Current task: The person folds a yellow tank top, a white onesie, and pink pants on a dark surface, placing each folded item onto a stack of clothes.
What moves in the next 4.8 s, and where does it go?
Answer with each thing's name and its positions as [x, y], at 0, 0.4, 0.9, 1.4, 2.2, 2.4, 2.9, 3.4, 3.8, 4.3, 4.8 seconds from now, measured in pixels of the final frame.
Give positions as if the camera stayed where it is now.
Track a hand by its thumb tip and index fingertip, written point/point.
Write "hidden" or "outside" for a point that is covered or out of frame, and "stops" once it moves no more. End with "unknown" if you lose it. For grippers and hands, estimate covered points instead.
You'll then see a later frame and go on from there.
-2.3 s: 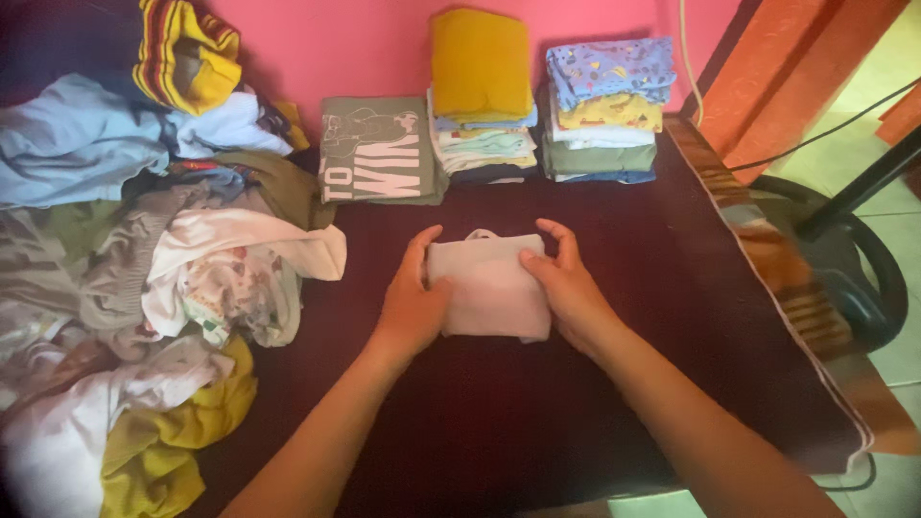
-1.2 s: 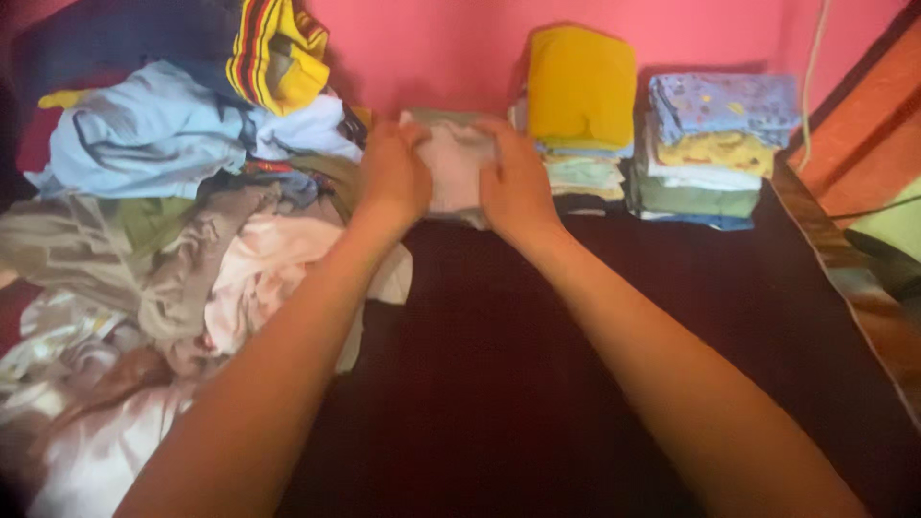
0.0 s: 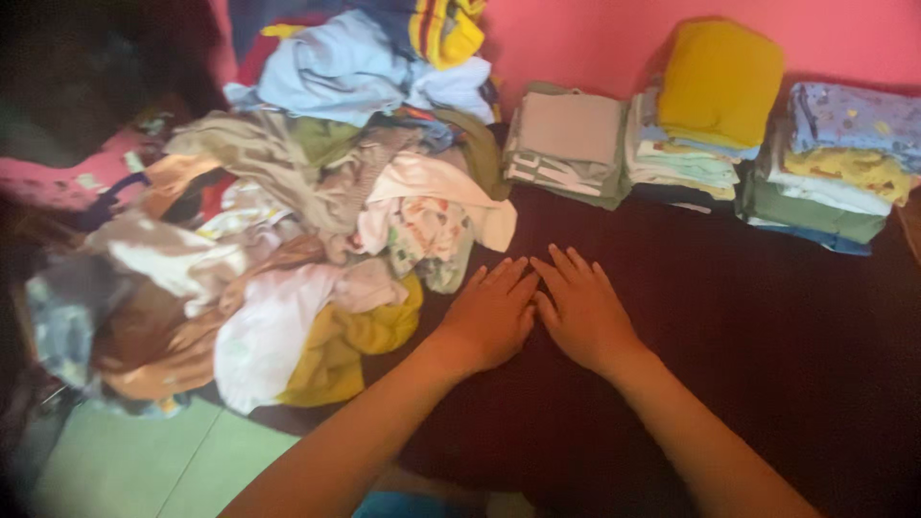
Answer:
pink pants with bear patches: [309, 180] [309, 180] [309, 180] [304, 167] [454, 286] [424, 259] [585, 268] [657, 308] [761, 265] [777, 259] [719, 355]
left hand: [527, 311]/[531, 272] [523, 313]/[529, 284] [434, 232]/[414, 198] [367, 192]/[362, 192] [636, 404]/[637, 390] [565, 299]/[572, 276] [576, 209]/[623, 164] [783, 168]/[765, 148] [518, 282]/[524, 263] [545, 280]/[553, 256] [557, 266]/[528, 264]
right hand: [541, 296]/[540, 257] [541, 310]/[538, 283] [538, 322]/[527, 281] [529, 316]/[522, 270] [572, 292]/[573, 265] [594, 306]/[613, 233] [829, 246]/[828, 162] [748, 279]/[794, 141] outside outside [828, 323]/[857, 337]

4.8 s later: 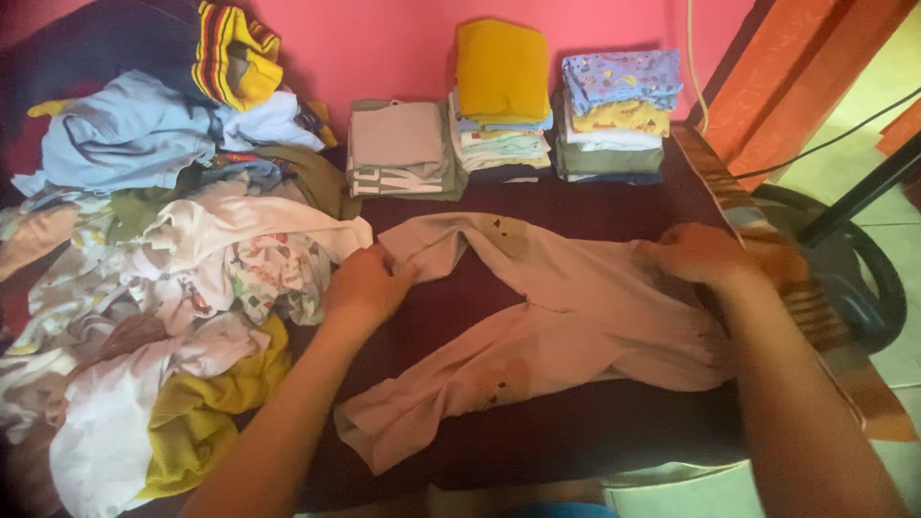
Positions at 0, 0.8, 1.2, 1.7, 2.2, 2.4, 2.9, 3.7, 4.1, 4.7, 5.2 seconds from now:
pink pants with bear patches: [568, 302] [557, 299] [561, 300] [562, 298] [561, 298] [560, 292] [563, 296] [556, 303] [550, 309] stops
left hand: [410, 267]/[386, 273] [387, 229]/[365, 219] [386, 239]/[376, 220] [393, 230]/[389, 218] [393, 247]/[376, 248] [358, 216]/[364, 220] [378, 225]/[376, 227] [394, 231]/[372, 206] [385, 233]/[364, 203] [369, 256]/[382, 205] [402, 234]/[383, 218]
right hand: [638, 248]/[663, 253] [636, 244]/[647, 246] [650, 235]/[659, 240] [643, 232]/[653, 235] [631, 242]/[647, 234] [645, 228]/[655, 227] [632, 228]/[640, 221] [579, 256]/[577, 232] [515, 295]/[523, 272] [539, 294]/[540, 292] [628, 226]/[635, 206]

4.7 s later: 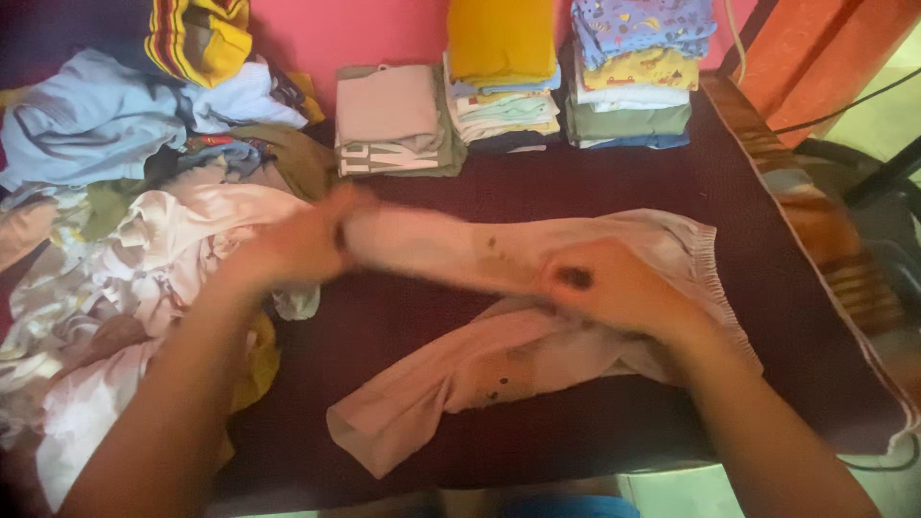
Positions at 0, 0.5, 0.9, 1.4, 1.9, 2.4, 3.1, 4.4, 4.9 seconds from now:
pink pants with bear patches: [554, 302] [562, 303] [574, 279] [568, 282] [575, 280] [552, 262] [557, 272] [563, 299] [571, 300]
left hand: [360, 243]/[371, 185] [397, 215]/[377, 198] [374, 199]/[374, 196] [411, 212]/[407, 193] [360, 417]/[351, 392] [340, 306]/[323, 296] [300, 348]/[306, 346] [375, 427]/[383, 405] [505, 196]/[496, 178]
right hand: [550, 281]/[551, 278] [654, 199]/[662, 174] [670, 185]/[678, 200] [655, 198]/[685, 200] [737, 303]/[757, 326] [733, 278]/[725, 262] [772, 289]/[773, 257] [702, 353]/[700, 316] [688, 219]/[698, 222]

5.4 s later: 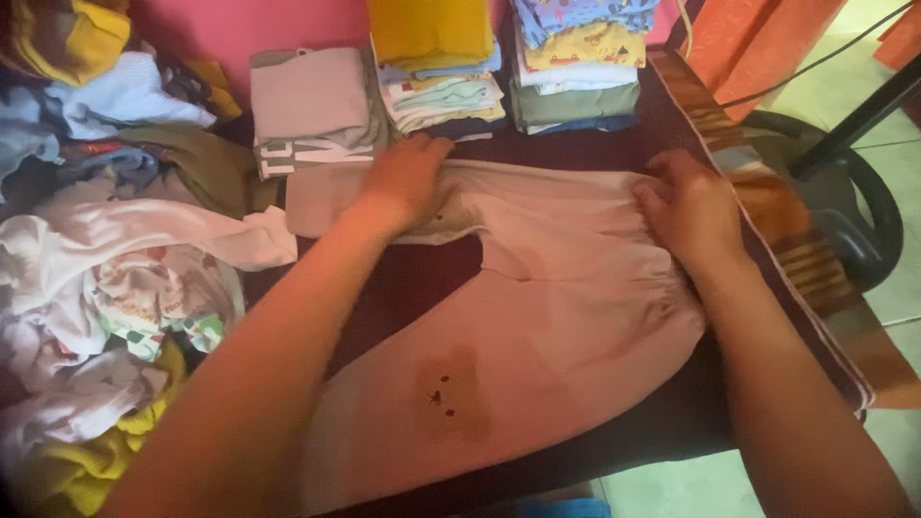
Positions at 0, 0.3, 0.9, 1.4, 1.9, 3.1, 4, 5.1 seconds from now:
pink pants with bear patches: [511, 295] [512, 292] [505, 309] [497, 306] [485, 298] [497, 304] [476, 237] [460, 230]
left hand: [446, 179]/[443, 144] [413, 252]/[412, 231] [405, 273]/[420, 255] [465, 197]/[460, 178] [478, 172]/[473, 170] outside/[333, 454] [224, 214]/[223, 207] [294, 197]/[284, 166]
right hand: [644, 179]/[659, 160] [600, 209]/[605, 191] [512, 282]/[515, 267] [508, 239]/[506, 218] [502, 240]/[521, 183] [626, 364]/[625, 343] [692, 198]/[689, 186] [492, 238]/[496, 185]

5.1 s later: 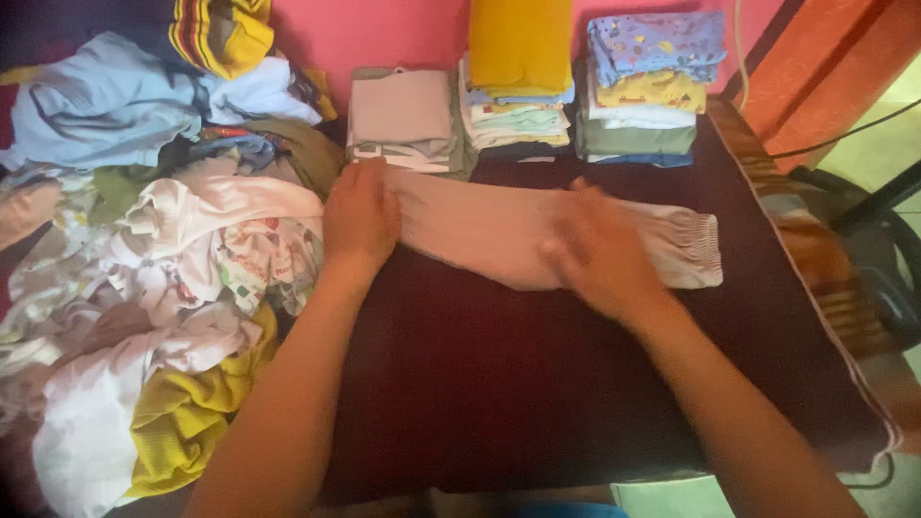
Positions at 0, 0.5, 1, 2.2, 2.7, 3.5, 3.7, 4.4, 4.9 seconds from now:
pink pants with bear patches: [525, 237] [529, 239] [528, 239] [608, 236] [603, 235] [609, 240] [618, 240] [480, 248] [479, 245]
left hand: [387, 194]/[383, 167] [459, 238]/[442, 193] [410, 211]/[378, 180] [611, 199]/[586, 117] [598, 292]/[594, 234] [543, 230]/[519, 203] [558, 238]/[542, 207] [443, 248]/[412, 202] [422, 238]/[395, 188]
right hand: [554, 246]/[562, 201] [564, 246]/[579, 208] [571, 246]/[590, 205] [679, 181]/[632, 189] [666, 226]/[696, 171] [578, 246]/[594, 208] [581, 244]/[598, 203] [549, 267]/[552, 221] [546, 269]/[552, 224]

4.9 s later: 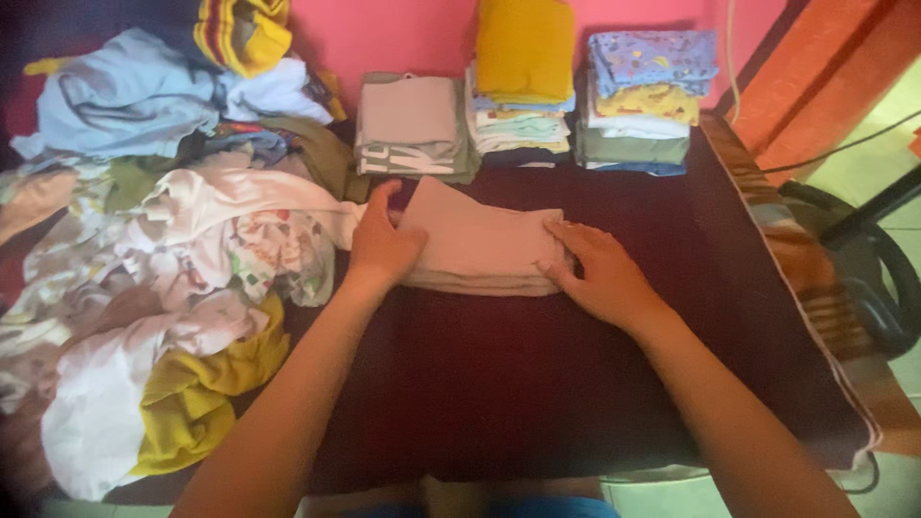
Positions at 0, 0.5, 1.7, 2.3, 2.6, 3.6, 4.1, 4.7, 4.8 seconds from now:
pink pants with bear patches: [479, 242] [516, 241] [523, 251] [530, 253] [521, 245] [537, 331] [540, 277] [543, 254] [536, 258]
left hand: [425, 233]/[400, 183] [524, 283]/[521, 230] [486, 301]/[502, 262] [524, 280]/[512, 269] [560, 311]/[551, 235] [526, 285]/[522, 245] [509, 248]/[501, 224] [499, 255]/[504, 228] [504, 259]/[516, 238]
right hand: [544, 267]/[551, 225] [546, 269]/[552, 224] [557, 247]/[573, 238] [560, 246]/[577, 240] [563, 246]/[580, 236] [558, 290]/[543, 254] [579, 255]/[579, 219] [583, 257]/[589, 230] [578, 262]/[571, 241]

